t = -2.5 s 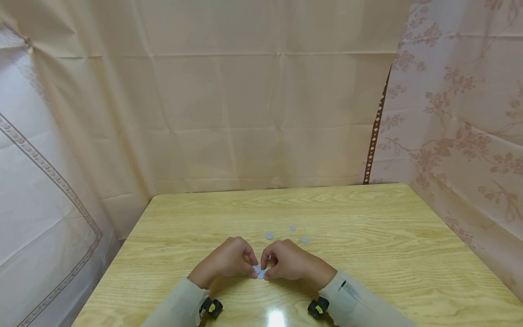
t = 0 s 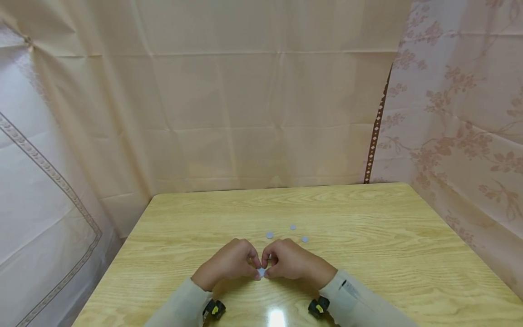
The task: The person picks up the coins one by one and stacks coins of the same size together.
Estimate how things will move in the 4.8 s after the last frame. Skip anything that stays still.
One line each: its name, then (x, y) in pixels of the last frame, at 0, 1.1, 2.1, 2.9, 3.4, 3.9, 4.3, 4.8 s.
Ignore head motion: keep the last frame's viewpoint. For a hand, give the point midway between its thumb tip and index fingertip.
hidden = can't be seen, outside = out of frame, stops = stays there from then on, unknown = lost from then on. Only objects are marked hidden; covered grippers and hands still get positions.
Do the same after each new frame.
right hand: (266, 272) (266, 272) (266, 272) (267, 269) (267, 265) (269, 261) (270, 257) (274, 253)

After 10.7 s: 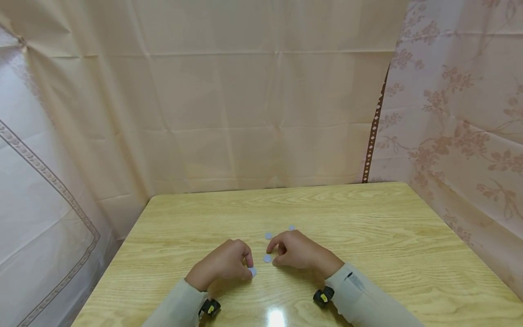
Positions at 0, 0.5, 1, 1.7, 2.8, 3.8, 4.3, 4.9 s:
medium silver coin: (267, 259) (267, 259) (268, 264) (268, 285) (270, 285) (270, 273) stops
right hand: (272, 258) (269, 260) (270, 264) (270, 262) (271, 285) (274, 271) stops

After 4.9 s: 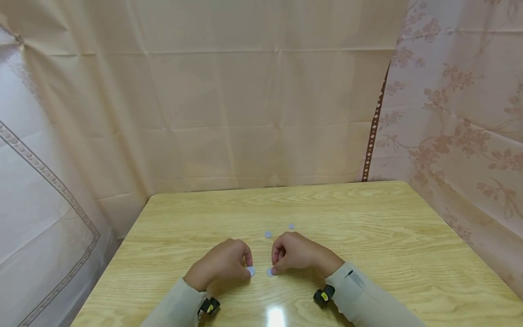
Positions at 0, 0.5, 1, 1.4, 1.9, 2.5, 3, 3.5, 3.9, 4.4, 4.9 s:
left hand: (250, 273) (251, 271) (255, 252) (266, 240) (270, 234) (274, 234) (274, 235) (271, 236) (270, 232) (264, 229) (261, 234)

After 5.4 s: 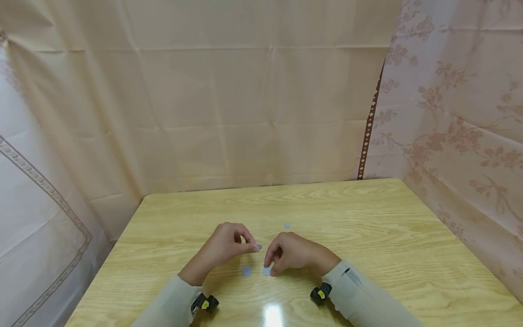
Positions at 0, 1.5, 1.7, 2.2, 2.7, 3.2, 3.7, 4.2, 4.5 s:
medium silver coin: (259, 246) (265, 269) (264, 269) (264, 269) (265, 269) stops
left hand: (258, 248) (262, 268) (261, 268) (261, 268) (262, 269) (261, 270) (261, 268) (263, 277) (263, 277)

